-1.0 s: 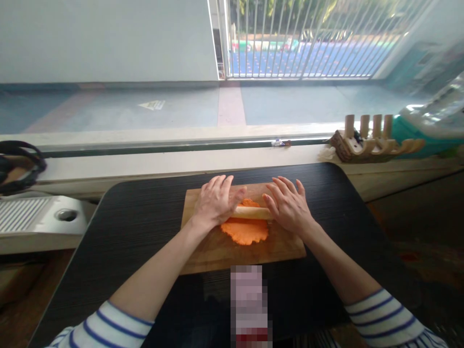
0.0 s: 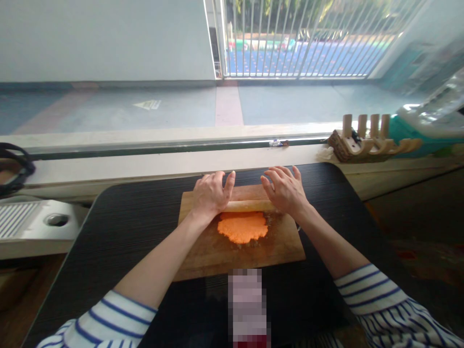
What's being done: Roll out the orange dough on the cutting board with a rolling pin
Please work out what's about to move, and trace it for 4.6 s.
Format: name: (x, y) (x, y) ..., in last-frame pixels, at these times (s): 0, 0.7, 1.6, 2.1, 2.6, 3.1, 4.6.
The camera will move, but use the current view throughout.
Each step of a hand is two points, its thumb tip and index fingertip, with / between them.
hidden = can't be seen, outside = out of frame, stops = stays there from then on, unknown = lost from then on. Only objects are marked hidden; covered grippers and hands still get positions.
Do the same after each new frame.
wooden rolling pin: (246, 206) (246, 200) (251, 230) (250, 248) (249, 242) (250, 227) (246, 217)
left hand: (234, 175)/(225, 178) (233, 167)/(224, 174) (241, 229)/(232, 211) (230, 256)/(231, 242) (244, 252)/(231, 225) (239, 222)/(226, 202) (235, 197)/(221, 184)
right hand: (263, 178)/(263, 177) (262, 165)/(263, 170) (269, 227)/(267, 211) (274, 253)/(269, 238) (270, 239)/(267, 220) (264, 210)/(262, 200) (259, 193)/(258, 182)

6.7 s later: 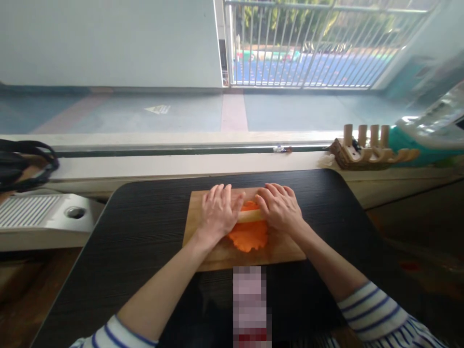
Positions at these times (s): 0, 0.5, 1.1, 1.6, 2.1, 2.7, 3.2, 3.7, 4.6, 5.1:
wooden rolling pin: (249, 217) (247, 208) (249, 211) (253, 231) (252, 243) (251, 247) (246, 237) (245, 221) (247, 225) (244, 213)
left hand: (243, 197)/(229, 186) (240, 185)/(227, 178) (243, 195)/(229, 184) (250, 236)/(237, 212) (232, 249)/(235, 235) (236, 258)/(232, 248) (241, 250)/(222, 223) (234, 215)/(218, 199) (235, 222)/(219, 202) (230, 197)/(217, 183)
right hand: (258, 196)/(259, 195) (254, 182)/(256, 178) (257, 190)/(258, 184) (269, 228)/(269, 209) (278, 249)/(271, 237) (275, 247)/(268, 232) (267, 228)/(263, 212) (260, 199)/(255, 193) (262, 210)/(260, 198) (257, 191)/(254, 182)

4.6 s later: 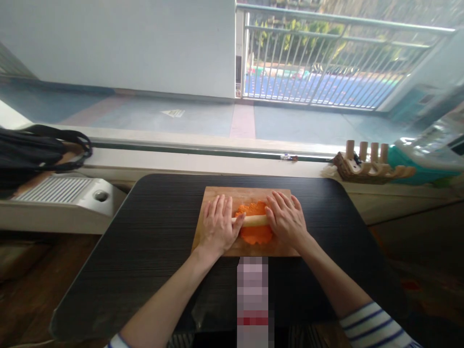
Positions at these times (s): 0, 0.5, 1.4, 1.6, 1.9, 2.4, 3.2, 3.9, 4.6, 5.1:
wooden rolling pin: (254, 220) (251, 210) (249, 210) (247, 206) (255, 185) (259, 188) (268, 191) (273, 187) (271, 187) (265, 191)
left hand: (244, 216)/(230, 198) (241, 193)/(229, 181) (239, 191)/(229, 180) (230, 202)/(222, 191) (242, 228)/(230, 221) (243, 217)/(232, 206) (245, 208)/(240, 203) (255, 209)/(256, 207) (260, 210)/(260, 212) (254, 205)/(251, 201)
right hand: (268, 208)/(267, 197) (265, 191)/(262, 183) (257, 220)/(255, 204) (258, 215)/(256, 205) (262, 198)/(263, 198) (261, 203)/(266, 203) (265, 214)/(268, 202) (264, 206)/(272, 202) stops

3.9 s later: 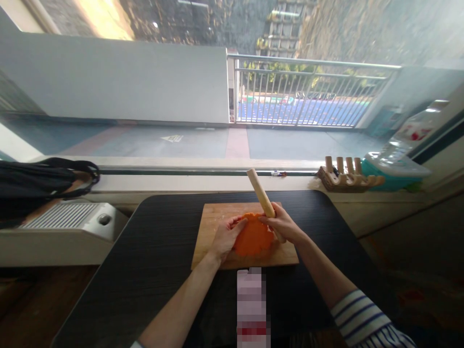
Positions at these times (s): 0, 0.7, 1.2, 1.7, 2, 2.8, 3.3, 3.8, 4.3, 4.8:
wooden rolling pin: (264, 200) (263, 201) (259, 204) (255, 234) (253, 238) (254, 242) (253, 246) (252, 249) (251, 248) (253, 244)
left hand: (249, 221)/(251, 219) (253, 221)/(254, 223) (249, 218)/(246, 215) (248, 227)/(242, 214) (244, 228)/(241, 213) (244, 230)/(242, 214) (244, 235)/(241, 216) (243, 238)/(241, 218) (244, 237)/(241, 218) (245, 231)/(243, 214)
right hand: (257, 218)/(265, 214) (258, 219)/(265, 215) (260, 219)/(263, 216) (263, 242)/(259, 233) (261, 236)/(257, 223) (263, 242)/(263, 223) (262, 248)/(266, 228) (258, 254)/(266, 232) (256, 256)/(263, 233) (257, 248)/(263, 228)

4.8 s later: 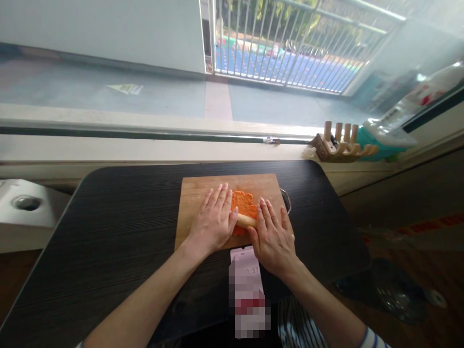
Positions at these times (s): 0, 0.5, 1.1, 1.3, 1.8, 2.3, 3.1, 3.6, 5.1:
wooden rolling pin: (245, 221) (246, 220) (246, 223) (246, 220) (248, 219) (248, 219) (249, 207) stops
left hand: (236, 209)/(232, 189) (238, 207)/(232, 189) (233, 210)/(228, 192) (234, 208)/(228, 189) (235, 206)/(232, 187) (235, 207)/(230, 189) (236, 193)/(229, 179) (236, 191)/(231, 176) (236, 185)/(234, 170)
right hand: (251, 226)/(256, 204) (251, 223)/(257, 202) (257, 229)/(261, 208) (261, 221)/(265, 204) (261, 215)/(263, 199) (261, 213)/(262, 196) (261, 194)/(259, 183) (261, 194)/(260, 182) (260, 195)/(261, 179)

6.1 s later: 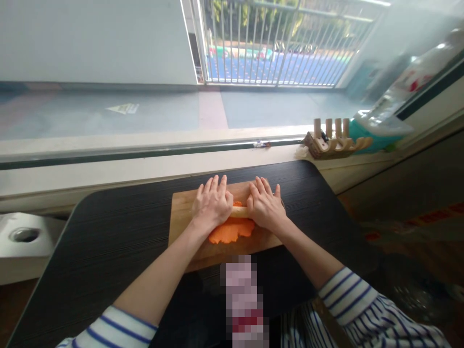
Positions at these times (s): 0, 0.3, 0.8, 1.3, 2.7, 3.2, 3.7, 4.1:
wooden rolling pin: (240, 212) (239, 220) (235, 229) (230, 218) (230, 209) (230, 210) (229, 209) (228, 205)
left hand: (228, 192)/(224, 176) (226, 208)/(222, 191) (216, 235)/(216, 221) (220, 223)/(208, 204) (215, 192)/(213, 177) (215, 196)/(212, 180) (215, 192)/(213, 177) (215, 185)/(212, 171)
right hand: (251, 198)/(251, 184) (248, 213)/(249, 197) (253, 232)/(254, 223) (245, 218)/(247, 212) (242, 195)/(240, 183) (242, 200)/(240, 188) (241, 196)/(239, 186) (241, 189)/(238, 179)

